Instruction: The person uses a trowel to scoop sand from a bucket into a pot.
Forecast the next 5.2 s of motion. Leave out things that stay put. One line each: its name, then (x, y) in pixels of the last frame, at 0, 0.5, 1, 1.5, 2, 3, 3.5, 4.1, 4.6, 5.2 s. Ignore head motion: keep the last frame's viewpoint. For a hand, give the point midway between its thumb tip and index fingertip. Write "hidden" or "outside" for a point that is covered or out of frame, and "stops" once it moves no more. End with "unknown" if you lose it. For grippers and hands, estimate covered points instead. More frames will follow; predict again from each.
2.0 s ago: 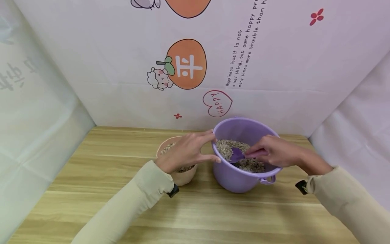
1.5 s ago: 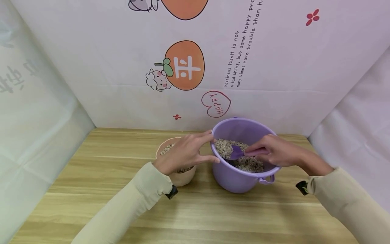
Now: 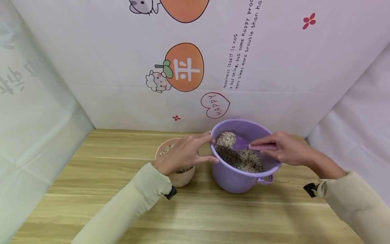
purple trowel with pink handle: (246, 146) (249, 142) (251, 137) (250, 132) (242, 135) (218, 144) (211, 147) (205, 149) stops
left hand: (221, 154) (221, 153) (220, 151) (214, 152) (198, 153) (171, 159) (165, 165) (167, 165) (167, 164) (165, 165)
right hand: (259, 150) (262, 147) (265, 141) (264, 137) (256, 139) (232, 147) (223, 148) (217, 151) (224, 150) (227, 145)

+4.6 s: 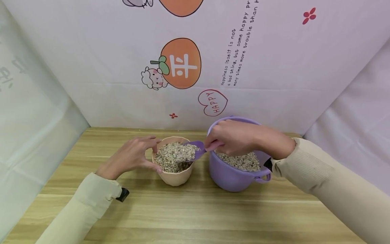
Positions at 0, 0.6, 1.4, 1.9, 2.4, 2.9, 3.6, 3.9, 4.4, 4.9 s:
purple trowel with pink handle: (204, 149) (204, 148) (214, 140) (238, 127) (257, 138) (260, 146) (261, 154) (256, 157) (249, 162) (247, 162)
left hand: (164, 163) (161, 165) (161, 164) (165, 160) (181, 148) (196, 145) (215, 149) (218, 149) stops
right hand: (221, 149) (225, 144) (230, 144) (250, 132) (268, 141) (270, 150) (271, 157) (269, 160) (262, 163) (255, 164)

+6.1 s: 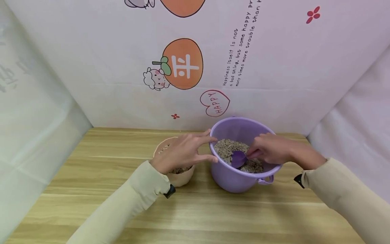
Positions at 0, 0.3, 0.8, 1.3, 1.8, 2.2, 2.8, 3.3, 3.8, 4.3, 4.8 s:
purple trowel with pink handle: (245, 158) (246, 158) (243, 157) (243, 156) (240, 152) (241, 153) (242, 152) (243, 151) (244, 150) stops
right hand: (252, 159) (253, 158) (251, 159) (252, 159) (250, 155) (251, 155) (254, 154) (257, 154) stops

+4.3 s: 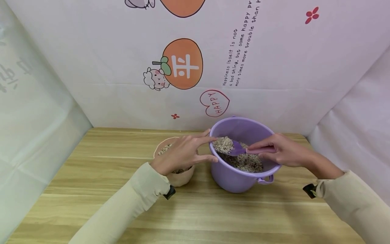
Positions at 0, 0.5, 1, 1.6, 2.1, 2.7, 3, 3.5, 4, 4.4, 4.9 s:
purple trowel with pink handle: (244, 150) (245, 148) (247, 146) (251, 142) (254, 137) (256, 133) (252, 133) (244, 133) (232, 136) (223, 140) (209, 146)
left hand: (222, 150) (222, 149) (222, 150) (222, 149) (221, 148) (219, 147) (214, 148) (199, 151) (186, 159) (172, 158) (169, 160)
right hand: (256, 154) (258, 151) (259, 151) (265, 146) (268, 142) (271, 138) (267, 138) (259, 138) (246, 141) (236, 144) (223, 148)

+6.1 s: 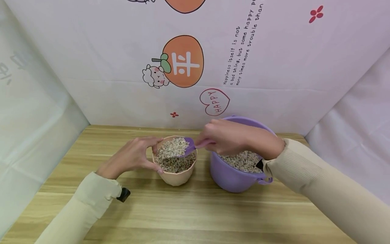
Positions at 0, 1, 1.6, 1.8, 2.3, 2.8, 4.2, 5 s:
purple trowel with pink handle: (194, 146) (197, 143) (203, 138) (212, 135) (246, 129) (256, 139) (267, 158) (256, 159)
left hand: (162, 164) (167, 161) (167, 159) (165, 162) (171, 156) (189, 146) (221, 153) (221, 152)
right hand: (211, 148) (214, 140) (222, 141) (222, 140) (258, 134) (270, 144) (285, 154) (266, 162)

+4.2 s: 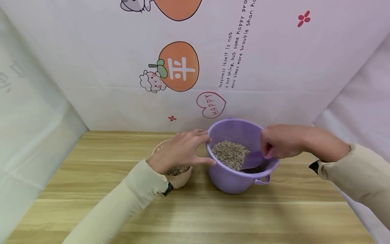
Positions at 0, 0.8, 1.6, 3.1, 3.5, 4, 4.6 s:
purple trowel with pink handle: (261, 157) (252, 159) (247, 158) (240, 156) stops
right hand: (278, 153) (261, 162) (257, 162) (248, 159) stops

